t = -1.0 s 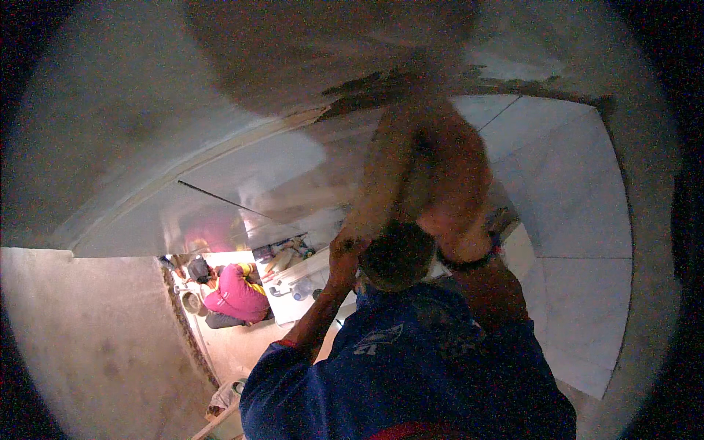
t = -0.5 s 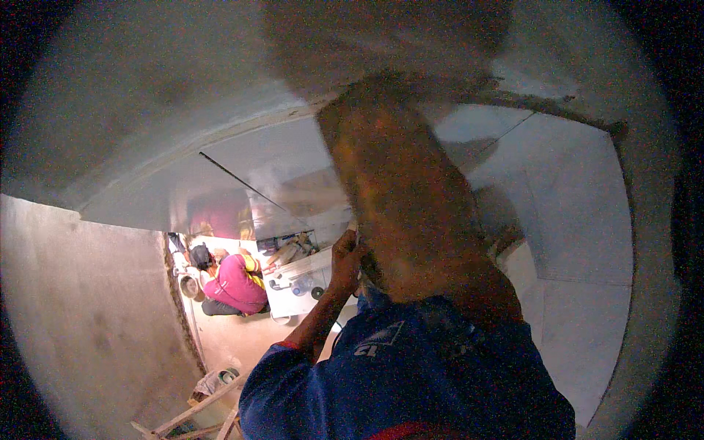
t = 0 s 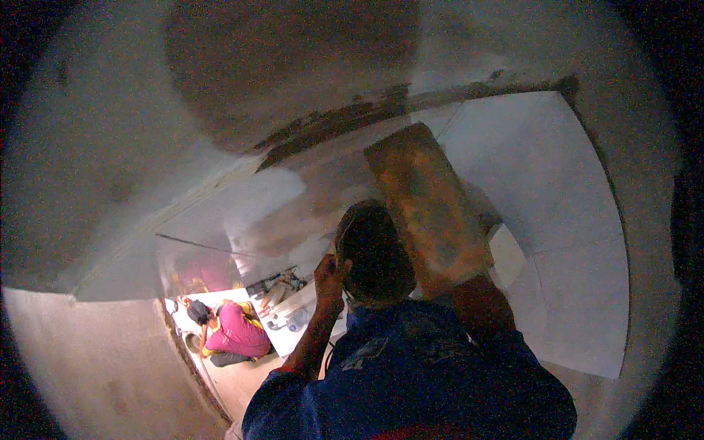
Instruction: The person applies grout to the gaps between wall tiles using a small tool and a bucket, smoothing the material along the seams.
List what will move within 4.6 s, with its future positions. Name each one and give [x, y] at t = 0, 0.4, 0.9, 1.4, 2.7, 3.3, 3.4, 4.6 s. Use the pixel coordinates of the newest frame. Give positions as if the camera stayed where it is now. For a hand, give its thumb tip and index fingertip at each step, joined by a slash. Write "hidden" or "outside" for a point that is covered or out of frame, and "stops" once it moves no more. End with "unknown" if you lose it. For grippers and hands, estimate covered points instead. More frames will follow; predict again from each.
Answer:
rectangular metal finishing trowel: [429, 207] [483, 202] [480, 183] [520, 160] [548, 133] [567, 124] [565, 124] [538, 148]
round mortar bucket with wooden-handled tool: [374, 253] [393, 247] [399, 225] [399, 226] [442, 242] [448, 235] [448, 234] [445, 220]
left hand: [352, 263]/[342, 269] [364, 253]/[356, 256] [372, 231]/[364, 236] [371, 232]/[360, 239] [418, 244]/[408, 251] [425, 240]/[412, 246] [426, 240]/[414, 244] [429, 224]/[424, 220]
right hand: [438, 215]/[427, 200] [484, 201]/[475, 192] [490, 184]/[482, 178] [538, 159]/[528, 146] [555, 130]/[546, 106] [580, 115]/[569, 101] [579, 115]/[569, 102] [543, 139]/[539, 129]

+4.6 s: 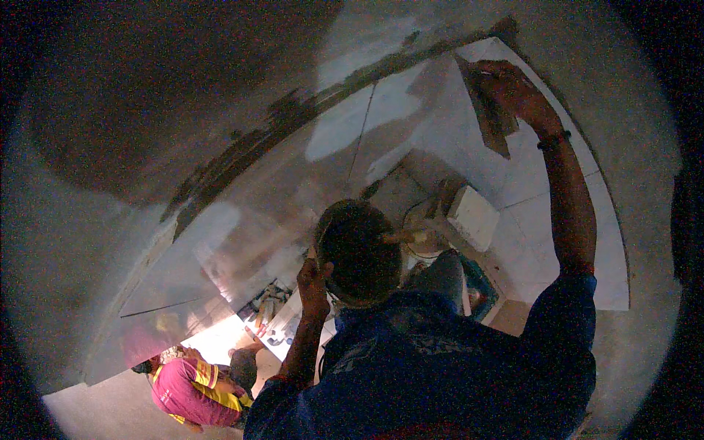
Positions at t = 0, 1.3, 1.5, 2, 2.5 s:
rectangular metal finishing trowel: [484, 106] [446, 25] [471, 63] [430, 117] [340, 240]
round mortar bucket with wooden-handled tool: [359, 253] [324, 246] [329, 246] [345, 274] [352, 279]
left hand: [333, 266]/[329, 260] [298, 262]/[286, 269] [300, 263]/[289, 271] [318, 287]/[312, 290] [338, 282]/[335, 280]
right hand: [488, 88]/[478, 73] [450, 28]/[432, 19] [479, 36]/[467, 32] [429, 78]/[418, 77] [347, 227]/[342, 209]

